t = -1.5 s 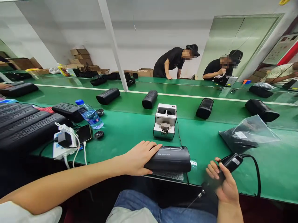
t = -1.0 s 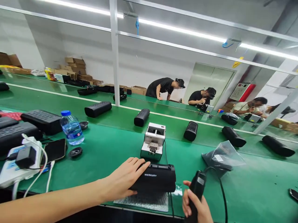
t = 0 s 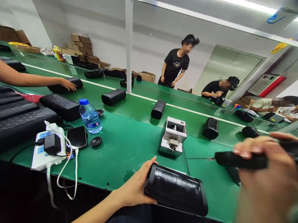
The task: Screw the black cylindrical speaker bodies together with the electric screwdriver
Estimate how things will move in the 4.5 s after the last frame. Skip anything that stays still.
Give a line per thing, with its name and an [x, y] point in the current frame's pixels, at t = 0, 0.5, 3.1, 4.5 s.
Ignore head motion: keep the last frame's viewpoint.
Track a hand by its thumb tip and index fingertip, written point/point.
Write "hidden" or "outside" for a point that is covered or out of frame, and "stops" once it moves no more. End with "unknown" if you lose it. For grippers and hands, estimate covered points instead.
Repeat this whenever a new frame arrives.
black cylindrical speaker body: [176, 190] [176, 189] [171, 182] [176, 188]
black corded electric screwdriver: [256, 160] [203, 115] hidden [190, 118]
left hand: [152, 206]/[155, 157] [153, 210]/[156, 159] [152, 188]/[161, 165] [157, 209]/[159, 166]
right hand: [244, 135]/[257, 130] [187, 112]/[192, 115] unknown

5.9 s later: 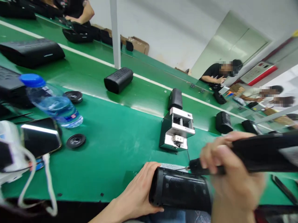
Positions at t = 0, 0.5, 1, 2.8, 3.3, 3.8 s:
black cylindrical speaker body: [180, 190] [177, 191] [174, 191] [178, 192] stops
black corded electric screwdriver: [247, 156] [214, 159] [233, 159] [273, 168] [266, 175] hidden
right hand: [210, 145]/[223, 142] [194, 152]/[190, 156] [215, 155]/[214, 150] [237, 154]/[248, 156] [233, 160]/[237, 164] unknown

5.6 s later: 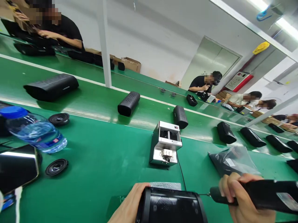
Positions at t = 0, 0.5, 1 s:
black cylindrical speaker body: hidden [170, 206] [173, 213]
black corded electric screwdriver: [256, 195] [253, 188] [263, 183]
right hand: [226, 176]/[237, 180] [222, 172]/[231, 175] [230, 158]/[248, 158]

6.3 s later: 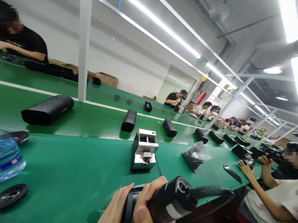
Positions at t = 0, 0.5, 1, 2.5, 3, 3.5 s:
black cylindrical speaker body: hidden hidden [150, 208] [152, 203] [147, 205] [143, 206]
black corded electric screwdriver: hidden hidden [205, 176] [200, 200] [192, 195] [187, 191]

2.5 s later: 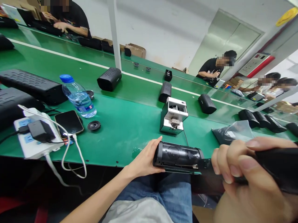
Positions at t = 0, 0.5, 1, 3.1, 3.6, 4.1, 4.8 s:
black cylindrical speaker body: [178, 157] [174, 157] [170, 157] [179, 158] stops
black corded electric screwdriver: [258, 166] [238, 160] [226, 157] hidden hidden [232, 103] [220, 94]

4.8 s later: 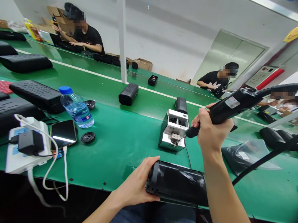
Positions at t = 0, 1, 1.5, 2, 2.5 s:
black corded electric screwdriver: [223, 111] hidden hidden [252, 121] [223, 111]
left hand: [155, 202]/[160, 158] [156, 193]/[159, 157] [155, 193]/[157, 157] [155, 197]/[158, 157] [156, 203]/[160, 159]

